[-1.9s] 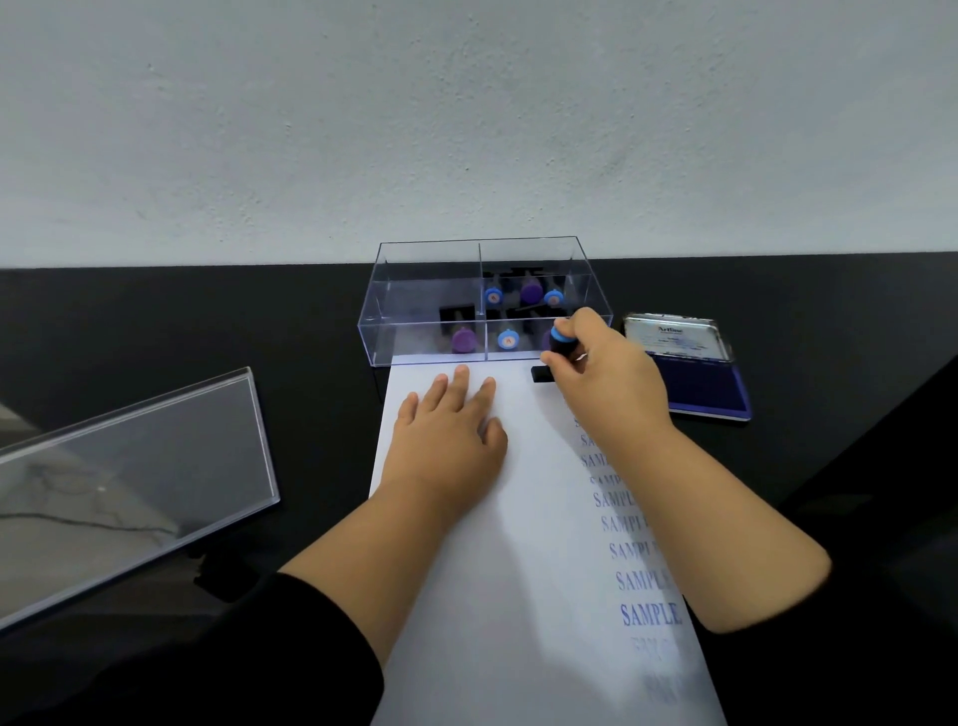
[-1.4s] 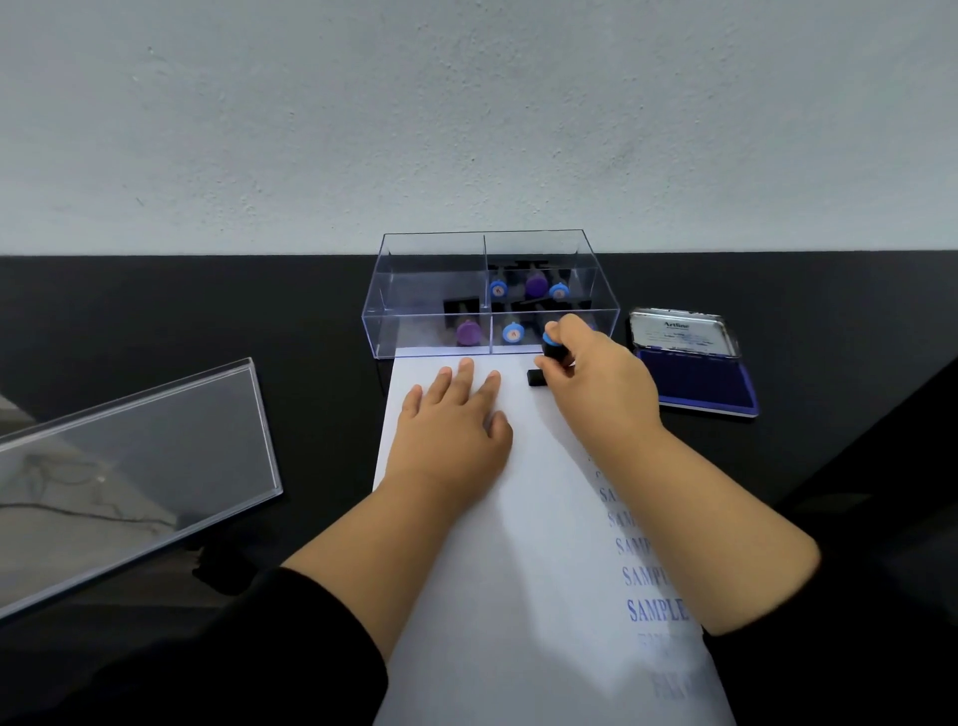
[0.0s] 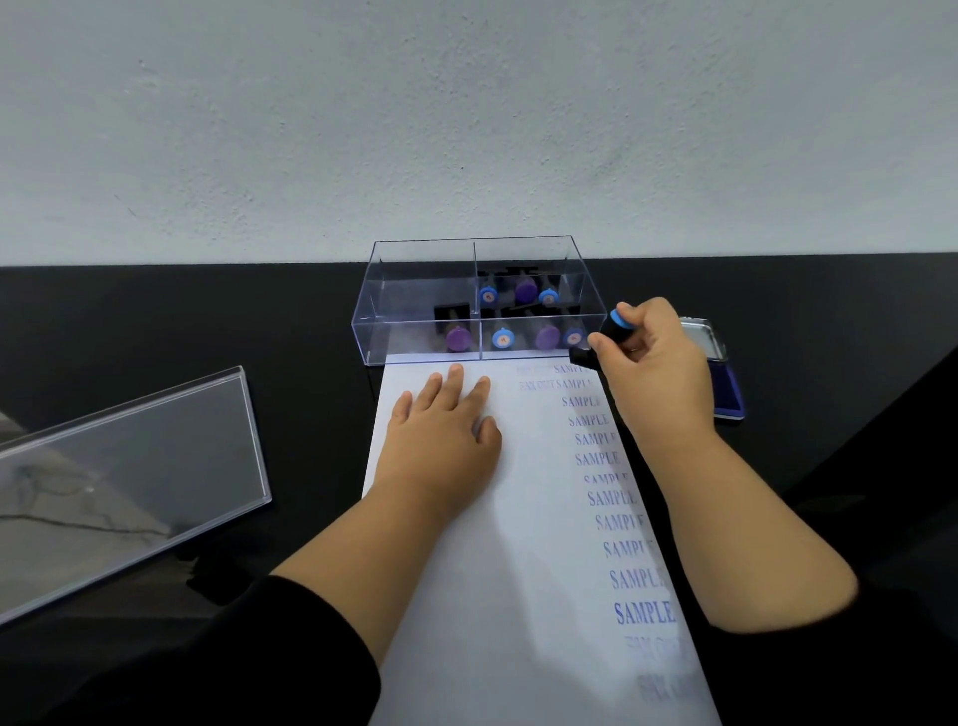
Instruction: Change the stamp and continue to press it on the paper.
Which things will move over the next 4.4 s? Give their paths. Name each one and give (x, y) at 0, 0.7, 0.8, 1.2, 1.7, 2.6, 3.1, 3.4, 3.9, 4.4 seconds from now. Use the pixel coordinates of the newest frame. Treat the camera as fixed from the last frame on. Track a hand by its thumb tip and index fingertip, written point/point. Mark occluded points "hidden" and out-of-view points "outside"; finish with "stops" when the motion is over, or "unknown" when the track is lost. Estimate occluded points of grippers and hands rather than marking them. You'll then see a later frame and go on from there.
black rubber stamp with blue cap: (611, 334) (613, 333) (613, 333) (663, 326) (683, 350) (677, 364) (602, 349) (563, 362) (549, 373) (554, 371)
right hand: (594, 329)/(611, 315) (597, 330)/(614, 312) (597, 329)/(614, 312) (649, 324)/(664, 304) (672, 347)/(680, 330) (670, 358)/(678, 347) (587, 346)/(599, 332) (549, 360)/(562, 345) (536, 371)/(544, 356) (541, 367)/(549, 348)

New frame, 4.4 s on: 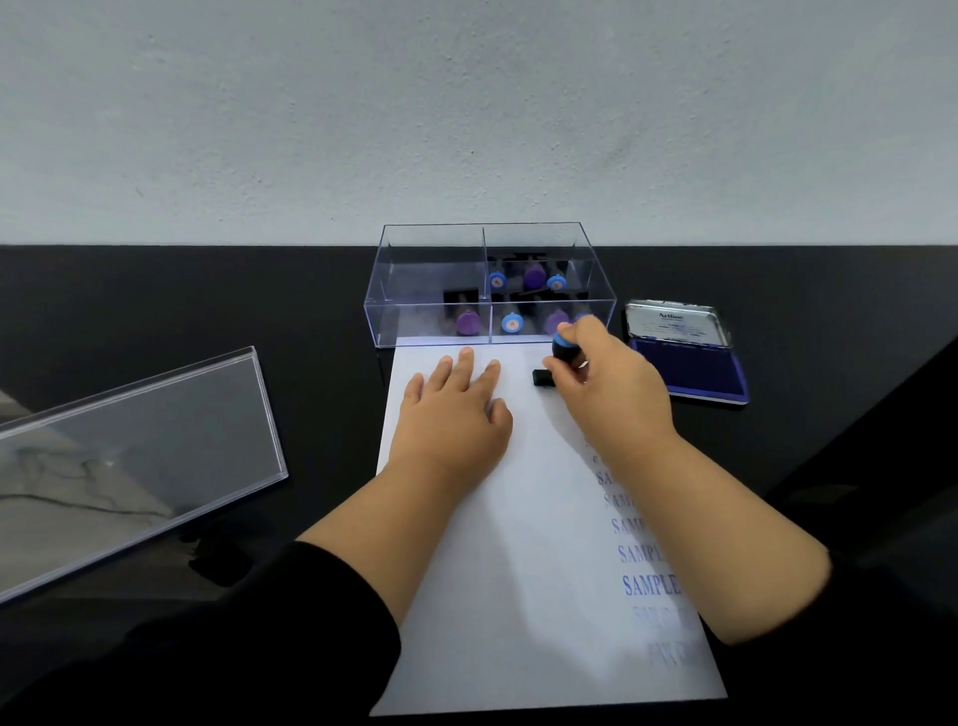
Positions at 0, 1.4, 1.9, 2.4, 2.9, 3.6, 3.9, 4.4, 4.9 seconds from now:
black rubber stamp with blue cap: (564, 355) (632, 326) (650, 318) (681, 317) (671, 323) (669, 318) (622, 329) (574, 359) (563, 373)
right hand: (551, 351)/(560, 332) (613, 326)/(629, 308) (635, 319)/(648, 300) (670, 316)/(684, 296) (663, 320)/(672, 303) (657, 316)/(666, 296) (604, 328)/(614, 312) (556, 360)/(567, 344) (548, 372)/(556, 355)

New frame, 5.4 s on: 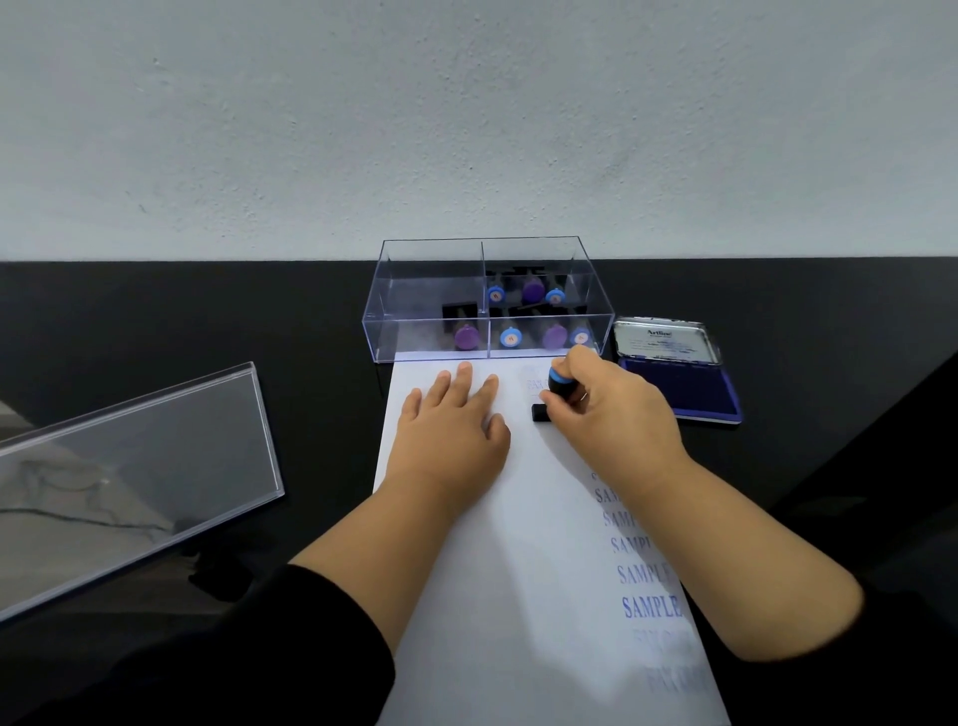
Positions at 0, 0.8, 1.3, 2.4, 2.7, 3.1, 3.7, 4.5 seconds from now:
black rubber stamp with blue cap: (561, 389) (623, 347) (622, 349) (685, 365) (686, 375) (687, 383) (658, 370) (569, 398)
left hand: (493, 405)/(492, 360) (489, 405)/(490, 360) (490, 404)/(490, 360) (491, 413)/(495, 371) (493, 433)/(496, 385) (494, 436)/(496, 387) (493, 435)/(493, 385) (489, 433)/(483, 382)
right hand: (548, 384)/(555, 374) (608, 348)/(618, 336) (604, 350)/(619, 339) (672, 366)/(683, 349) (671, 376)/(685, 359) (676, 385)/(686, 372) (646, 369)/(651, 354) (554, 400)/(561, 376)

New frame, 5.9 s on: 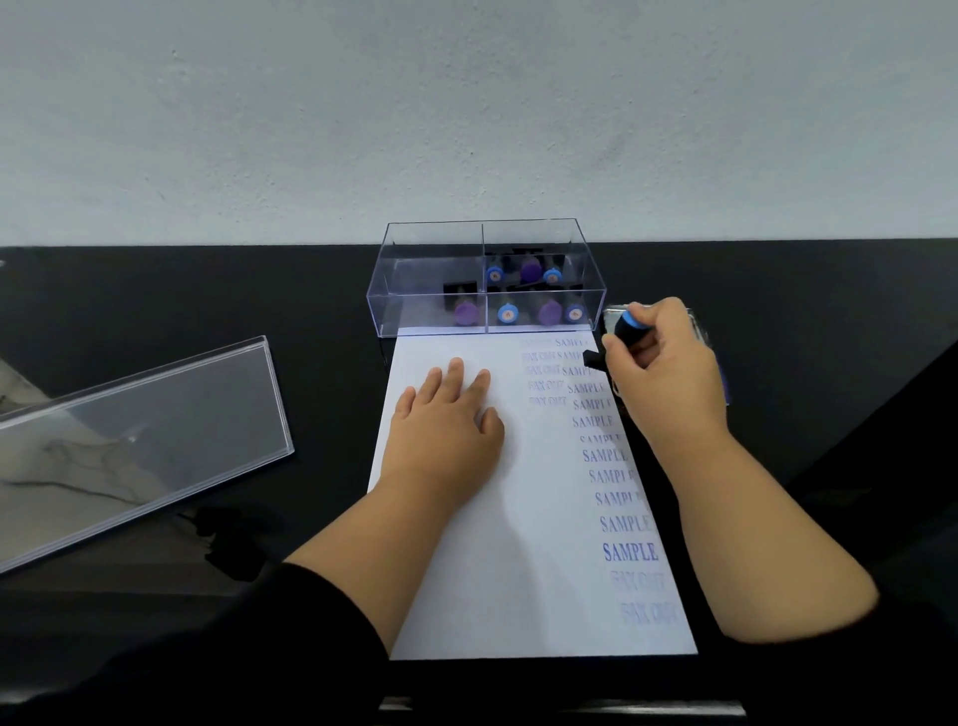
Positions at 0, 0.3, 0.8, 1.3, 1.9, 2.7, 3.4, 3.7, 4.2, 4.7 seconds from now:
black rubber stamp with blue cap: (626, 334) (624, 333) (625, 334) (629, 333) (661, 331) (663, 335) (577, 373) (562, 386) stops
right hand: (608, 334)/(621, 317) (609, 334)/(620, 316) (608, 336)/(619, 316) (616, 334)/(622, 314) (653, 331)/(661, 312) (658, 336)/(666, 319) (562, 373)/(573, 358) (546, 386)/(557, 371) (545, 386)/(555, 377) (547, 385)/(553, 379)

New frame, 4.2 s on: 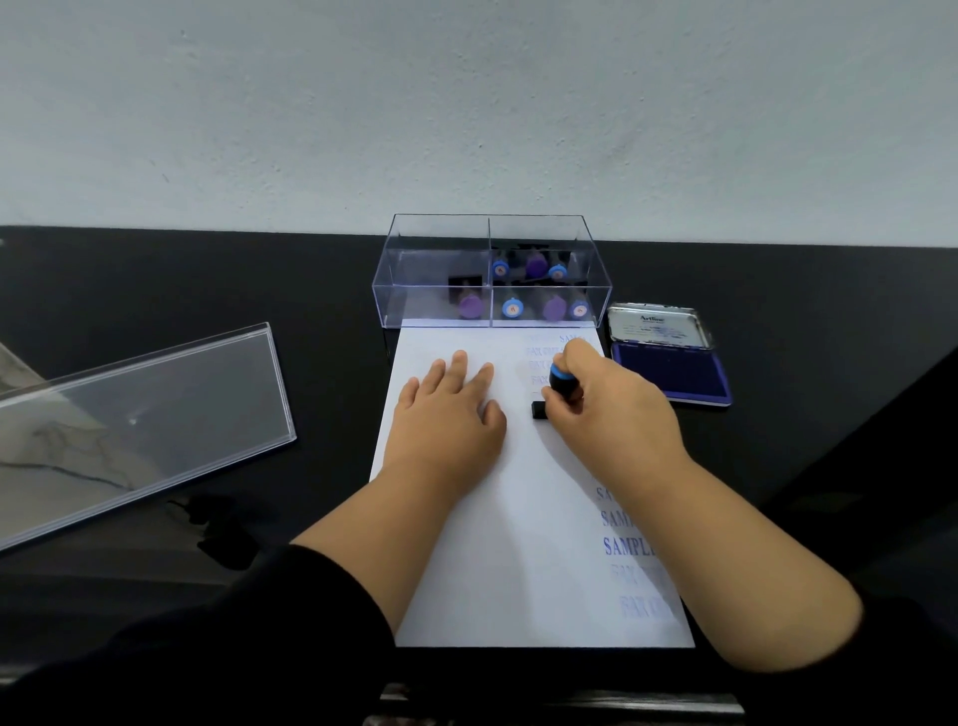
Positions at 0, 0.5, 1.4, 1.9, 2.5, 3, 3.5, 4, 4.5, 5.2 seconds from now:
black rubber stamp with blue cap: (561, 385) (561, 385) (637, 344) (634, 345) (672, 327) (661, 325) (661, 325) (662, 329) (648, 335) (585, 395)
left hand: (485, 393)/(486, 348) (485, 393)/(486, 347) (485, 393)/(486, 348) (485, 393)/(486, 347) (485, 391)/(486, 347) (486, 391)/(487, 346) (483, 392)/(486, 347) (484, 392)/(487, 348) (488, 393)/(485, 349) (488, 429)/(478, 377)
right hand: (550, 380)/(559, 372) (551, 379)/(558, 373) (620, 342)/(638, 332) (619, 342)/(636, 332) (659, 327)/(671, 305) (656, 323)/(661, 303) (656, 326)/(661, 306) (655, 328)/(664, 311) (637, 335)/(644, 318) (569, 400)/(578, 372)

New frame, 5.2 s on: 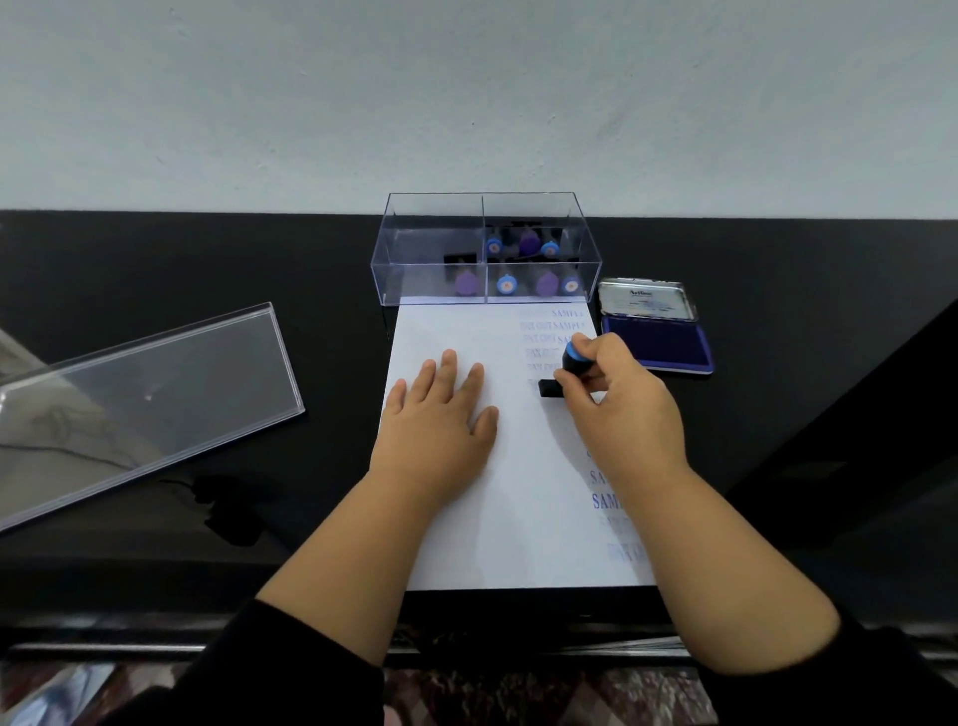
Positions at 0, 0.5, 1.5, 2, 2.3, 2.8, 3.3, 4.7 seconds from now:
black rubber stamp with blue cap: (575, 365) (557, 374) (600, 353) (632, 349) (631, 349) (632, 350) (655, 333) (681, 366)
right hand: (560, 370)/(568, 344) (546, 379)/(549, 354) (582, 358)/(594, 336) (617, 351)/(631, 330) (616, 352)/(629, 331) (616, 353)/(633, 330) (638, 333)/(659, 315) (669, 368)/(678, 353)

